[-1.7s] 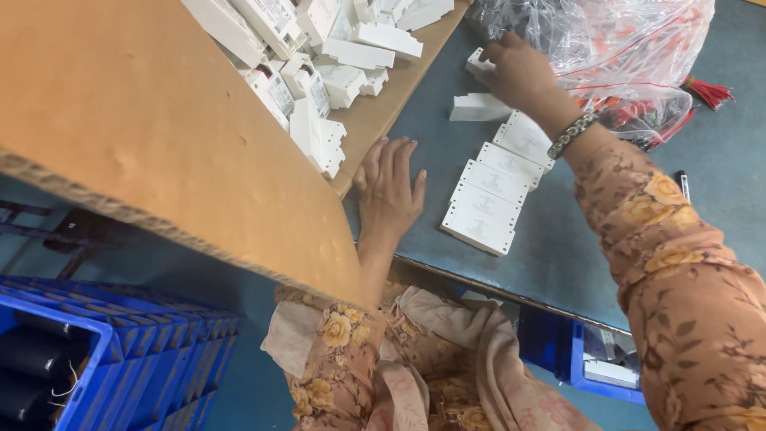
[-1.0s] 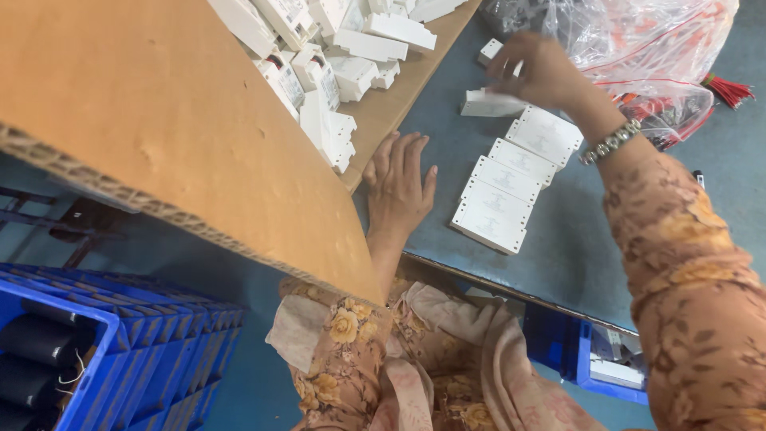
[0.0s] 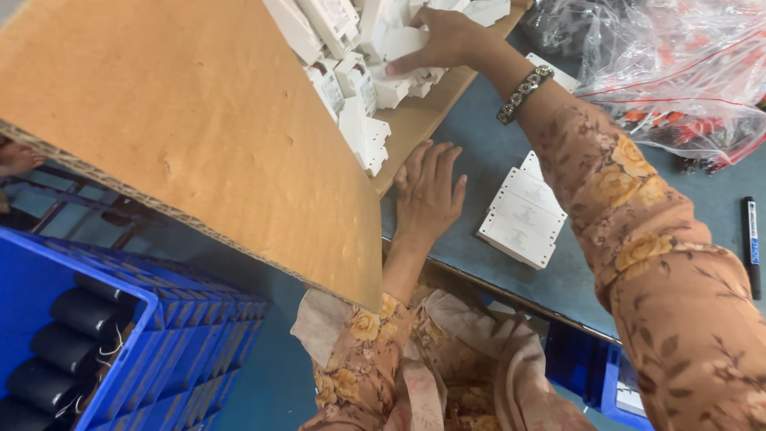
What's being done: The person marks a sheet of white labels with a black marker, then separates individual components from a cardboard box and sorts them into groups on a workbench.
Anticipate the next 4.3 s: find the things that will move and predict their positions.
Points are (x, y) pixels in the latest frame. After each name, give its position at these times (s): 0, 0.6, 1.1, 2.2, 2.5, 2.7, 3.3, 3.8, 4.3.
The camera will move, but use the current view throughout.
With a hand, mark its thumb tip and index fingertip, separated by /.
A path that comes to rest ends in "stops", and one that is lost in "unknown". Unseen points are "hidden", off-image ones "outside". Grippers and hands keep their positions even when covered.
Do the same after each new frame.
white plastic module: hidden hidden hidden (462, 65) (487, 153) (484, 148) (479, 174) (468, 178) (468, 177)
white plastic module: hidden hidden hidden (440, 86) (475, 103) stops
white plastic module: hidden hidden hidden (488, 59) (523, 133) (524, 137) (496, 150) (495, 158) (495, 158)
white plastic module: hidden hidden hidden (498, 44) (527, 111) (528, 116) (501, 126) (497, 124) (493, 126)
left hand: (462, 180)/(455, 149) (461, 179)/(456, 148) (457, 178)/(452, 149) (458, 179)/(453, 150) (459, 179)/(456, 150) (461, 180)/(458, 146) (464, 192)/(465, 165) (444, 173)/(450, 163) (446, 172)/(453, 161)
right hand: (379, 85)/(403, 20) (402, 71)/(416, 14) (376, 95)/(406, 11) (471, 99)/(482, 37) (517, 156)/(532, 95) (517, 161)/(529, 104) (497, 143)/(496, 111) (504, 130)/(504, 105) (485, 135)/(488, 108)

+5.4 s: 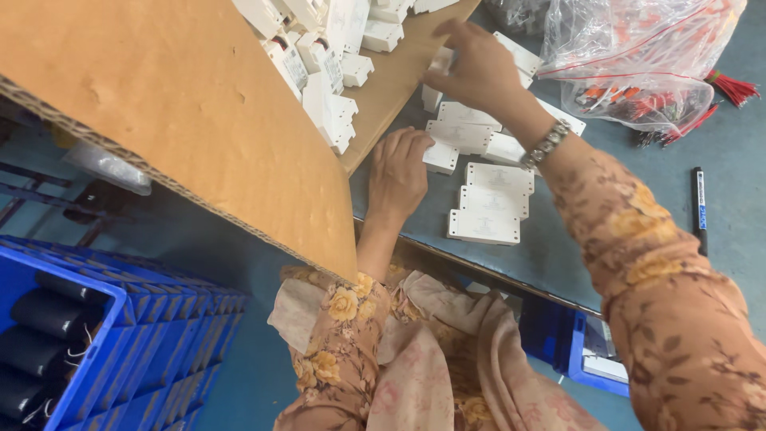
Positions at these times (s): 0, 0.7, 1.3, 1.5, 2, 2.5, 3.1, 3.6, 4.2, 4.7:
white plastic module: (483, 226) (483, 226) (483, 226) (483, 226) (483, 226) (483, 226) (483, 226) (483, 226) (500, 206) (533, 225)
white plastic module: (494, 201) (494, 201) (494, 201) (494, 201) (494, 201) (494, 201) (494, 201) (494, 201) (511, 185) (541, 204)
white plastic module: (499, 177) (499, 177) (499, 177) (499, 177) (499, 177) (499, 177) (499, 177) (499, 177) (518, 163) (545, 181)
white plastic module: (507, 150) (507, 150) (507, 150) (507, 150) (507, 150) (507, 150) (507, 150) (507, 150) (528, 140) (559, 156)
white plastic module: (502, 66) (502, 66) (502, 66) (502, 66) (502, 66) (502, 66) (502, 66) (504, 66) (484, 77) (478, 85)
white plastic module: (518, 53) (518, 53) (518, 53) (518, 53) (518, 53) (518, 53) (518, 53) (512, 50) (488, 61) (482, 70)
white plastic module: (439, 157) (439, 156) (439, 157) (438, 156) (438, 160) (437, 157) (450, 142) (429, 124) (426, 136) (424, 156)
white plastic module: (437, 79) (464, 84) (482, 88) (482, 88) (482, 88) (481, 89) (483, 84) (484, 86) (475, 94) (471, 104)
white plastic module: (458, 136) (458, 136) (458, 136) (458, 136) (458, 136) (458, 136) (455, 117) (449, 110) (442, 122) (437, 135)
white plastic module: (468, 115) (468, 115) (468, 115) (471, 117) (451, 114) (449, 110) (460, 97) (464, 91) (454, 106) (454, 106)
left hand: (418, 157)/(429, 141) (424, 166)/(429, 142) (426, 168)/(429, 141) (429, 169)/(427, 138) (430, 177)/(431, 146) (438, 176)/(435, 129) (449, 156)/(473, 110) (451, 166)/(461, 118) (475, 227)/(490, 191) (420, 171)/(435, 140)
right hand: (430, 77)/(442, 43) (480, 96)/(477, 81) (499, 114)/(501, 97) (497, 126)/(492, 107) (483, 137)/(477, 118) (489, 108)/(486, 92) (501, 97)/(494, 83) (499, 84)/(511, 48) (454, 94)/(477, 35) (456, 99)/(464, 46)

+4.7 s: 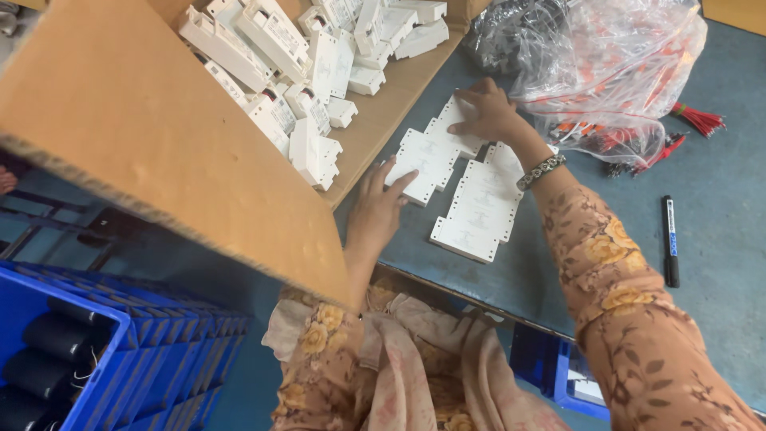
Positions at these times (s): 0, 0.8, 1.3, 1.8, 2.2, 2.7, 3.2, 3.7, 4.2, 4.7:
white plastic module: (464, 239) (464, 239) (464, 239) (480, 271) (490, 274) (492, 265) (495, 271) stops
white plastic module: (480, 219) (480, 219) (480, 219) (480, 219) (497, 249) stops
white plastic module: (487, 199) (487, 199) (487, 199) (487, 199) (508, 227) (514, 221) (504, 225) stops
white plastic module: (504, 160) (504, 160) (521, 170) (509, 170) (515, 185) (521, 178) (538, 184) stops
white plastic module: hidden (527, 167) (532, 155) (517, 150) (522, 166) (529, 160) (547, 167) stops
white plastic module: (457, 121) (465, 146) (465, 146) (465, 146) (465, 146) (465, 146) (464, 142) (451, 149) stops
white plastic module: (462, 107) (471, 128) (471, 128) (471, 128) (471, 128) (471, 128) (466, 123) (457, 129) stops
white plastic module: (408, 187) (418, 222) (421, 229) (420, 227) (420, 227) (420, 227) (426, 230) (427, 232) (421, 232) (427, 236)
white plastic module: (452, 138) (450, 163) (448, 165) (459, 166) (459, 166) (459, 166) (459, 166) (449, 171) stops
white plastic module: (421, 166) (432, 203) (429, 208) (430, 206) (430, 206) (430, 206) (432, 206) stops
white plastic module: (430, 148) (430, 148) (435, 185) (432, 183) (432, 183) (432, 183) (432, 183) (432, 183) (430, 185) (439, 190)
left hand: (405, 201)/(418, 172) (413, 236)/(409, 202) (413, 170)/(406, 149) (449, 290)/(466, 271) (455, 285)/(484, 272) (468, 274)/(493, 262) (426, 248)/(424, 211) (423, 250)/(427, 221) (401, 151)/(404, 135) (409, 146)/(415, 132)
right hand: (438, 134)/(444, 85) (477, 135)/(479, 102) (547, 171)/(571, 144) (513, 163)/(518, 135) (522, 181)/(520, 155) (533, 172)/(530, 147) (477, 144)/(465, 115) (455, 152)/(450, 120) (482, 125)/(495, 120) (492, 111)/(497, 111)

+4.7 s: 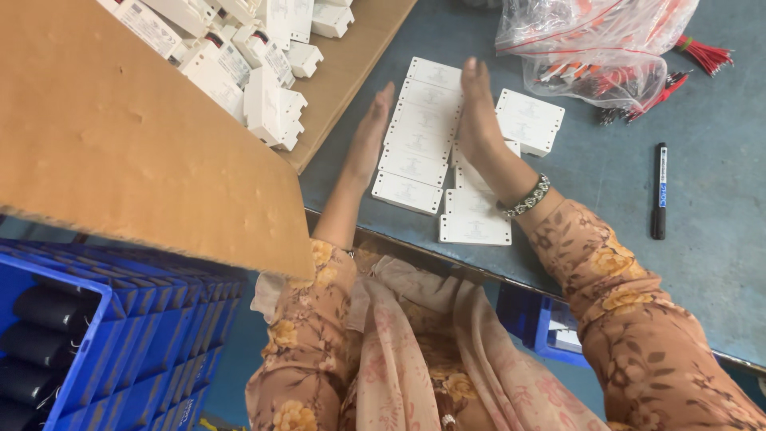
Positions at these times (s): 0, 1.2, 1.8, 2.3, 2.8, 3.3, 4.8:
white plastic module: (470, 177) (474, 177) (497, 178) (497, 178) (497, 178) (492, 169) (486, 169)
white plastic module: (462, 153) (473, 153) (498, 151) (498, 151) (498, 151) (498, 151) (491, 145)
white plastic module: (527, 132) (527, 132) (498, 124) (504, 128) (504, 128) (504, 128) (497, 121)
white plastic module: (531, 108) (531, 108) (498, 97) (505, 104) (505, 104) (505, 104) (502, 98)
left hand: (382, 95)/(392, 79) (440, 246)/(466, 230) (452, 240)/(480, 230) (436, 230)/(425, 188) (357, 124)/(361, 96) (367, 133)/(368, 102) (416, 49)/(422, 40)
right hand: (473, 50)/(482, 52) (461, 190)/(473, 138) (496, 106)/(498, 84) (571, 139)/(571, 110) (447, 243)/(533, 183) (451, 237)/(495, 169) (540, 96)/(543, 76)

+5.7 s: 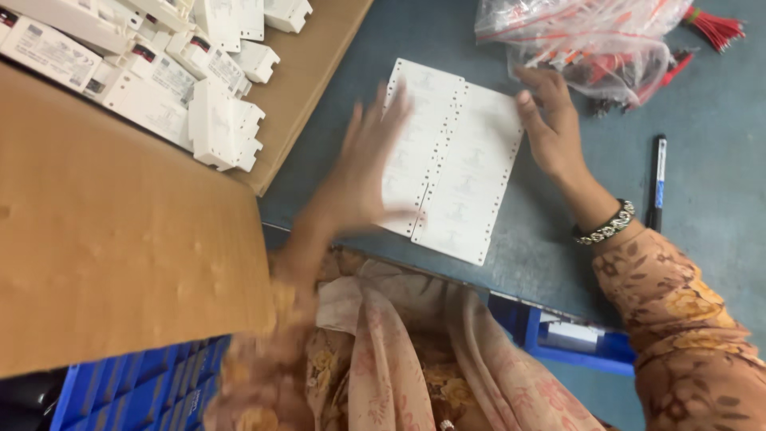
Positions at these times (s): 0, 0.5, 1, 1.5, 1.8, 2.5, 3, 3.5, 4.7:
white plastic module: (396, 219) (390, 214) (390, 221) (390, 226) (387, 209) (383, 216) (383, 208) stops
white plastic module: (405, 190) (405, 190) (405, 190) (405, 190) (405, 190) (393, 193) (391, 176) stops
white plastic module: (412, 162) (412, 162) (412, 162) (412, 162) (412, 162) (404, 166) (400, 150) stops
left hand: (426, 213)/(405, 106) (430, 256)/(385, 196) (431, 257)/(388, 204) (435, 272)/(391, 210) (420, 253)/(369, 187) (409, 79)/(408, 48) (364, 87)/(371, 51) (322, 169)/(321, 141) (365, 260)/(382, 252)
right hand: (519, 95)/(518, 69) (479, 81)/(463, 78) (480, 88)/(466, 83) (481, 97)/(467, 83) (497, 81)/(485, 60) (530, 143)/(548, 103) (593, 145)/(609, 120) (649, 183)/(659, 186) unknown

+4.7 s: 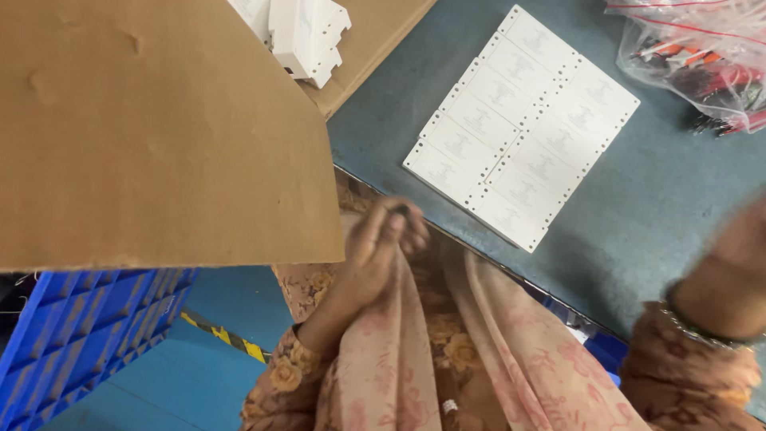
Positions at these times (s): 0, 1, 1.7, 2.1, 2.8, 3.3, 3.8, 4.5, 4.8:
left hand: (407, 220)/(424, 216) (433, 196)/(423, 176) (429, 194)/(428, 179) (428, 192)/(427, 176) (431, 193)/(428, 178) stops

